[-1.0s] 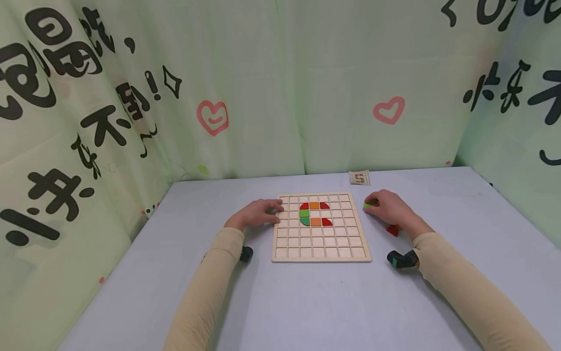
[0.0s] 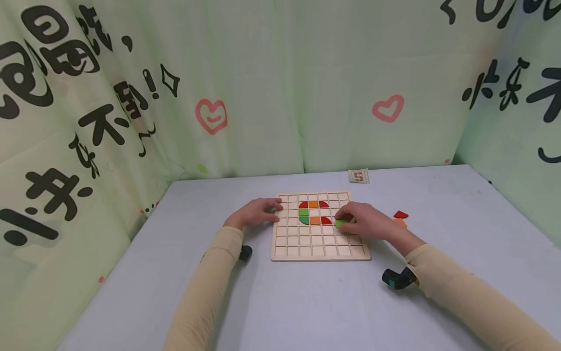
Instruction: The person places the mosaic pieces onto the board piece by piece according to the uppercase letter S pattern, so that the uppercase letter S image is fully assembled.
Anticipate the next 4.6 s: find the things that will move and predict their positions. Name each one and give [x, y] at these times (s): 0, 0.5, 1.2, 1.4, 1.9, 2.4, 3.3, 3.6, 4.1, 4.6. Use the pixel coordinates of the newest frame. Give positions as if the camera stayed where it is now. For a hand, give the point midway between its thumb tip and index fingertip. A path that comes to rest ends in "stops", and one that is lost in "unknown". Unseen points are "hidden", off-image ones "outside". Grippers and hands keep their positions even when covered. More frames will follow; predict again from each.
light green square tile: [339, 223] [330, 228] stops
right hand: [344, 222] [334, 228] [333, 228] [333, 228] [333, 228] [333, 228] [375, 215] [398, 209] [408, 214] [402, 208]

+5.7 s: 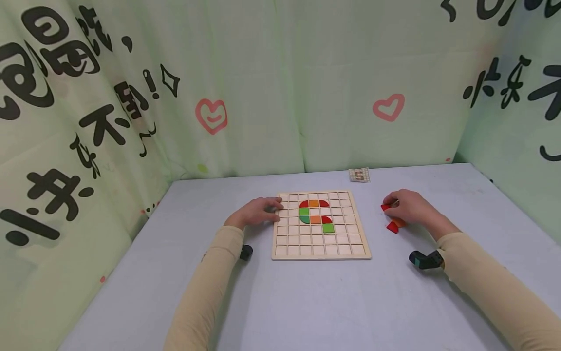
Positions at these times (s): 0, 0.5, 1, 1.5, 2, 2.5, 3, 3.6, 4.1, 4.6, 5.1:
red quarter-circle tile: [386, 207] [374, 208] [352, 216] [336, 231] [331, 237] stops
right hand: [390, 208] [378, 208] [356, 217] [341, 232] [335, 238] [334, 239] [333, 238] [333, 238] [333, 238] [339, 234] [365, 221]

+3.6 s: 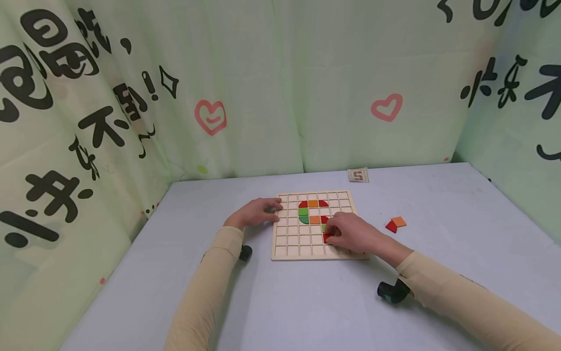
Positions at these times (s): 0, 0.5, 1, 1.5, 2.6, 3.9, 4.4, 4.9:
orange square tile: [399, 221] [399, 221] [399, 221] [399, 221] [399, 221] [397, 219] [396, 217] [376, 213]
right hand: [333, 238] [332, 238] [338, 234] [364, 221] [406, 220] [398, 220] [397, 219] [379, 214]

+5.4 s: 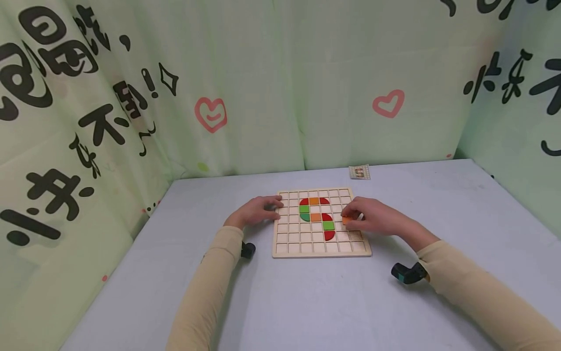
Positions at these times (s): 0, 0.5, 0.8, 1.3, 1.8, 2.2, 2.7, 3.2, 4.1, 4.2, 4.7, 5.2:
orange square tile: [346, 220] [329, 228] [322, 234] [316, 235] stops
right hand: [351, 221] [333, 227] [325, 232] [320, 236] [320, 236] [320, 236] [321, 236] [325, 232] [386, 222] [389, 223] stops

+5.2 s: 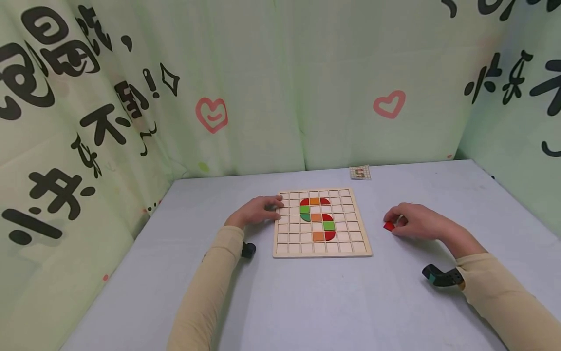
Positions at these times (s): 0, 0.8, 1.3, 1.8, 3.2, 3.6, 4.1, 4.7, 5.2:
red quarter-circle tile: [388, 226] [383, 227] [382, 228] [382, 226] [317, 230] [311, 233] [306, 235] stops
right hand: [393, 226] [392, 230] [388, 228] [387, 228] [322, 231] [317, 234] [310, 237] stops

